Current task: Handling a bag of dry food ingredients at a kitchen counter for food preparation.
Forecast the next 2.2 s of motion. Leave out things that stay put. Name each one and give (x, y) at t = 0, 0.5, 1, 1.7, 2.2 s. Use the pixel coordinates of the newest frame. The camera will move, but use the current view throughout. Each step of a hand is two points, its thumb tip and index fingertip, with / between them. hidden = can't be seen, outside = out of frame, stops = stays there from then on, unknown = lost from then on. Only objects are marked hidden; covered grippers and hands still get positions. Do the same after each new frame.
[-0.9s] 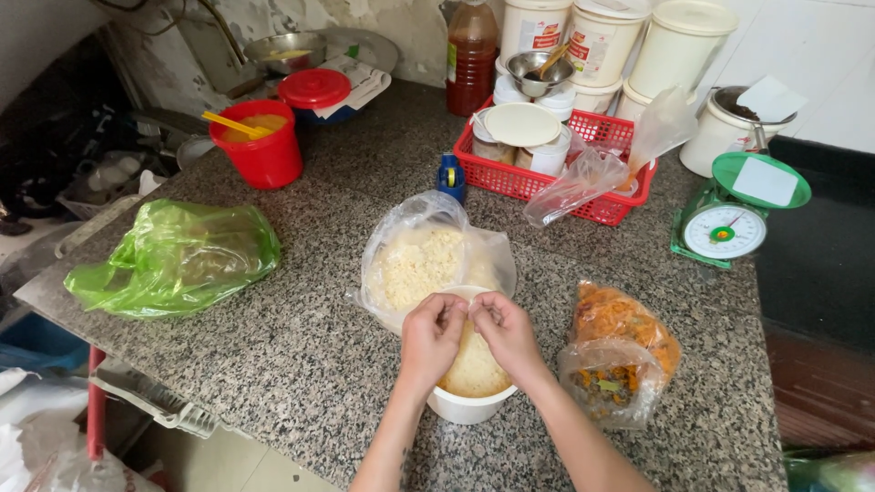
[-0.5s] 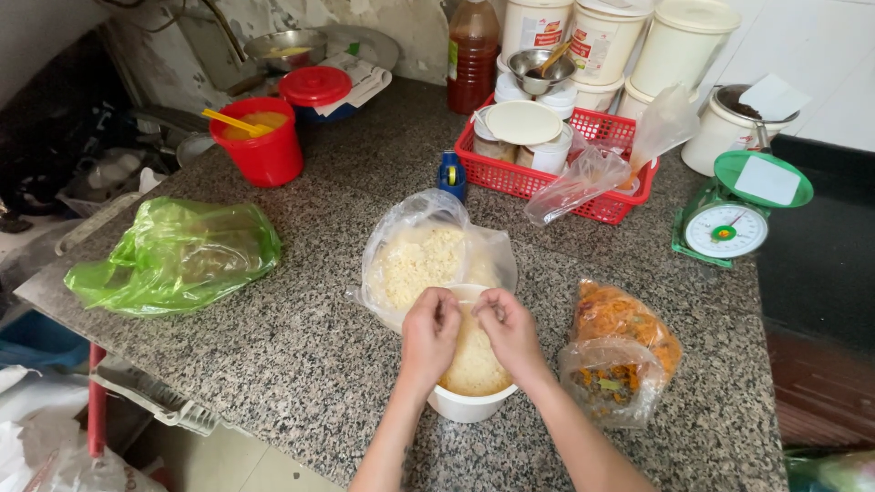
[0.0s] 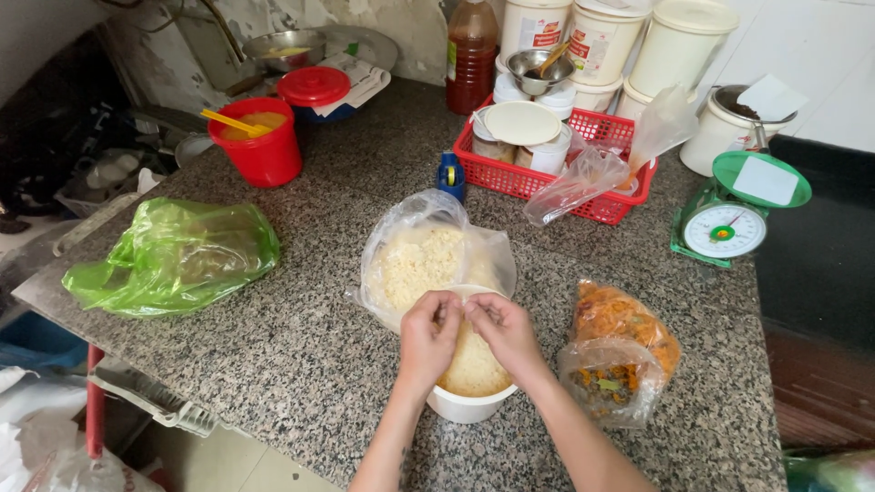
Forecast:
small clump of pale crumbly food: (462, 307) (439, 322) (464, 310) (434, 324) (433, 324)
right hand: (466, 307)/(462, 304) (486, 300)/(479, 300) (479, 304)/(470, 305) (490, 297)/(472, 295) (483, 305)/(485, 276)

